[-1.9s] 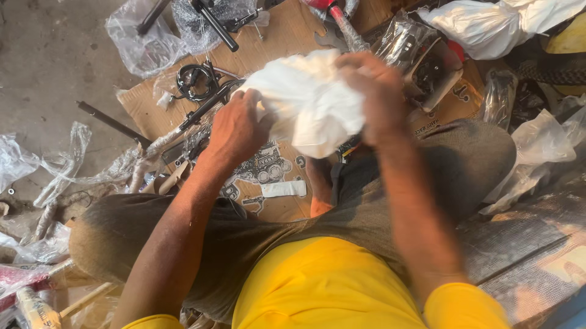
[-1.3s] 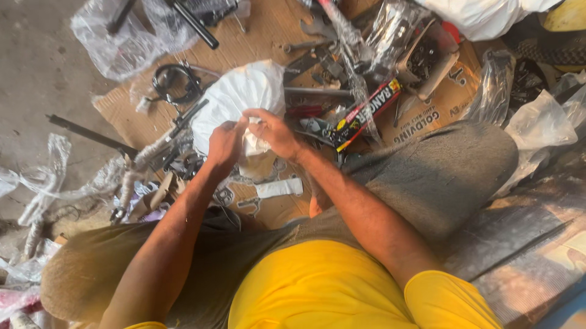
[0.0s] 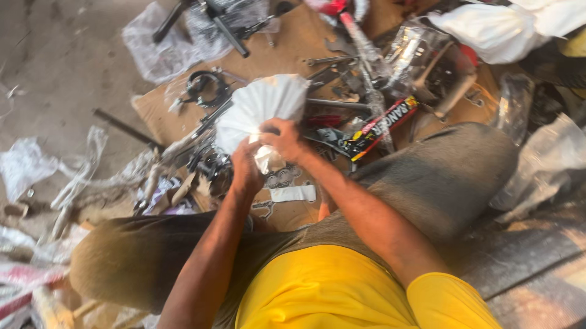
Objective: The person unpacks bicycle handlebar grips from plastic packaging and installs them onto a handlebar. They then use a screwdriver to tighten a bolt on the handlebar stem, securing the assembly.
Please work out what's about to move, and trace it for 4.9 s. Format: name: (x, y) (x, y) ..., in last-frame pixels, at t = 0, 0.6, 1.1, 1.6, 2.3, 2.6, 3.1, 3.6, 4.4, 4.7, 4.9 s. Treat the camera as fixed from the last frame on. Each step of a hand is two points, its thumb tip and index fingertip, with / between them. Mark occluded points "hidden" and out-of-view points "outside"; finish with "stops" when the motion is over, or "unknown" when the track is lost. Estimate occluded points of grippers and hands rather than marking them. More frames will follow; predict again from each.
white woven sack: (261, 114) (259, 120) (260, 125) (253, 141) (256, 136) (255, 136) (251, 150) (250, 149) (251, 146) (258, 141) (259, 140)
left hand: (257, 137)/(264, 129) (253, 135)/(268, 135) (259, 143)/(269, 136) (252, 152)/(266, 139) (260, 151)/(258, 141) (250, 128)/(250, 130) (252, 165)/(256, 167) (249, 168)/(253, 172) (262, 144)/(266, 136) (253, 133)/(245, 138) (246, 117)/(242, 131)
right hand: (257, 135)/(257, 126) (262, 131)/(259, 123) (267, 137)/(260, 133) (267, 142)/(261, 131) (260, 162)/(252, 157) (268, 165)/(261, 162) (262, 157)/(256, 149) (276, 178)/(260, 163) (271, 146)/(271, 155) (263, 151)/(261, 153) (260, 166)/(268, 171)

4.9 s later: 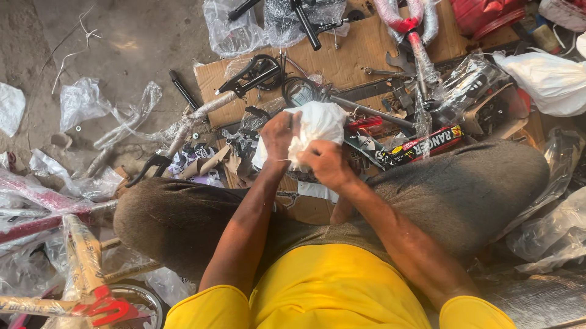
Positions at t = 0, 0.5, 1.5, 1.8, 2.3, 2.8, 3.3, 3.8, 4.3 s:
white woven sack: (307, 130) (302, 135) (298, 129) (297, 127) (308, 117) (307, 120) (306, 133) (302, 132) (292, 126)
left hand: (302, 104)/(293, 117) (309, 108)/(311, 108) (311, 147)/(311, 138) (312, 151)/(309, 149) (291, 145)/(283, 149) (290, 126)/(288, 123) (294, 159)/(288, 128) (302, 146)/(277, 160) (269, 121)/(275, 128)
right hand: (300, 154)/(305, 162) (320, 125)/(323, 134) (321, 130)/(319, 139) (313, 137)/(312, 145) (285, 149)/(297, 144) (297, 146)/(293, 143) (549, 59)/(545, 59) (313, 143)/(312, 134) (304, 154)/(306, 119)

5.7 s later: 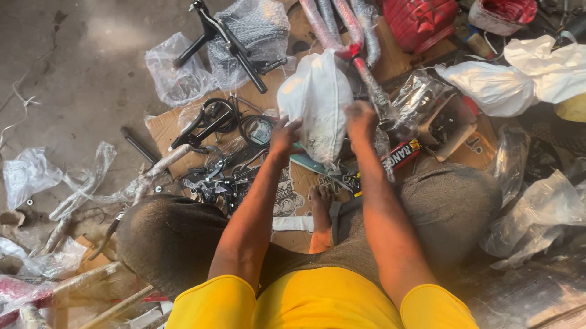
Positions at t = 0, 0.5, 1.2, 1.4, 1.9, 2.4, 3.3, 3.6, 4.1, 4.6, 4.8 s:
white woven sack: (316, 105) (311, 107) (313, 108) (315, 103) (349, 85) (389, 75) (340, 75) (359, 92) (342, 88) (344, 75) (184, 72)
left hand: (306, 112)/(300, 110) (340, 158)/(337, 173) (330, 159)/(337, 171) (336, 159)/(330, 157) (311, 92)/(317, 108) (306, 76)/(315, 89) (315, 104)/(324, 99) (293, 87)/(297, 90) (258, 89)/(238, 58) (249, 118)/(244, 95) (83, 86)/(81, 73)
right hand: (341, 96)/(346, 96) (317, 73)/(336, 73) (321, 71)/(332, 77) (342, 56)/(338, 62) (421, 22)/(420, 31) unknown

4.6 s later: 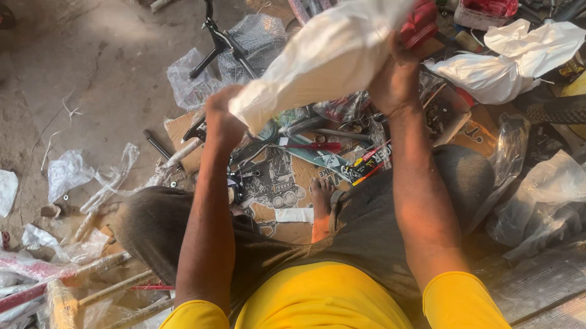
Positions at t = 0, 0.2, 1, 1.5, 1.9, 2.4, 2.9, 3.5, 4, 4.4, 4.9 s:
white woven sack: (325, 59) (193, 70) (174, 116) (185, 122) (180, 121) (189, 106) (198, 111) (224, 105) (221, 97) stops
long plastic packet of black parts: hidden hidden hidden hidden (346, 123) (265, 172) hidden hidden hidden hidden hidden
plastic packet of red and black parts: (341, 108) (341, 108) (341, 108) (341, 108) (341, 108) (341, 108) (341, 108) (341, 112) (259, 119) hidden hidden
left hand: (246, 105)/(242, 86) (112, 80)/(112, 71) (208, 86)/(194, 77) (190, 92)/(184, 89) (201, 91)/(191, 87) (205, 100)/(199, 89) (237, 117)/(237, 102) (226, 101)/(224, 102) (222, 97)/(222, 94) (210, 97)/(211, 86) (223, 108)/(219, 104)
right hand: (390, 39)/(374, 26) (350, 51)/(356, 39) (318, 108)/(327, 81) (327, 103)/(327, 96) (323, 105)/(326, 103) (245, 133)/(242, 137) (224, 116)/(219, 120) (334, 125)/(342, 103) (279, 116)/(273, 123) (261, 103)/(261, 99) (341, 106)/(341, 85)

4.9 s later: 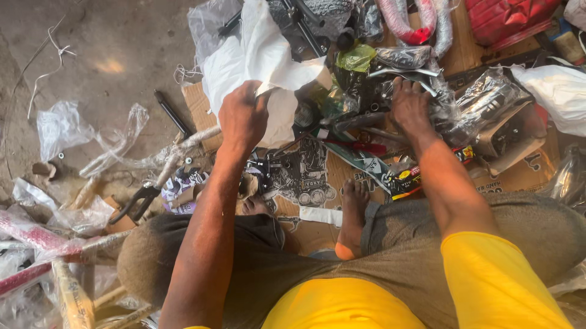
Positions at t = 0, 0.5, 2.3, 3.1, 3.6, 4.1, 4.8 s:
white woven sack: (258, 71) (256, 66) outside outside (561, 133) stops
plastic packet of red and black parts: (417, 102) (335, 137) hidden hidden hidden hidden hidden
left hand: (265, 92)/(259, 85) (263, 75)/(262, 74) outside outside (289, 149)/(290, 147) (258, 95)/(264, 87) (288, 134)/(288, 130)
right hand: (393, 97)/(399, 72) (336, 117)/(318, 106) unknown

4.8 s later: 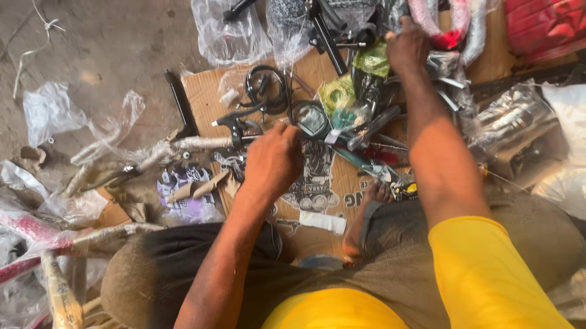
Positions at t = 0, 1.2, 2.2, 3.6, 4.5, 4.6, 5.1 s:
clear packet of dark parts: (392, 16) (411, 88) (290, 246) stops
handlebar grips in clear plastic: hidden hidden (324, 140) (333, 207) (339, 178) (338, 179) (321, 161)
left hand: (295, 142)/(295, 139) (315, 126)/(299, 115) (328, 158)/(329, 147) (322, 209)/(323, 188) (333, 178)/(334, 167) (329, 163)/(325, 160) (306, 138)/(304, 134)
right hand: (392, 32)/(405, 14) (380, 109)/(398, 101) (339, 141)/(337, 122) (351, 238)/(335, 196) (350, 185)/(344, 149) (348, 191)/(339, 158) (329, 172)/(328, 139)

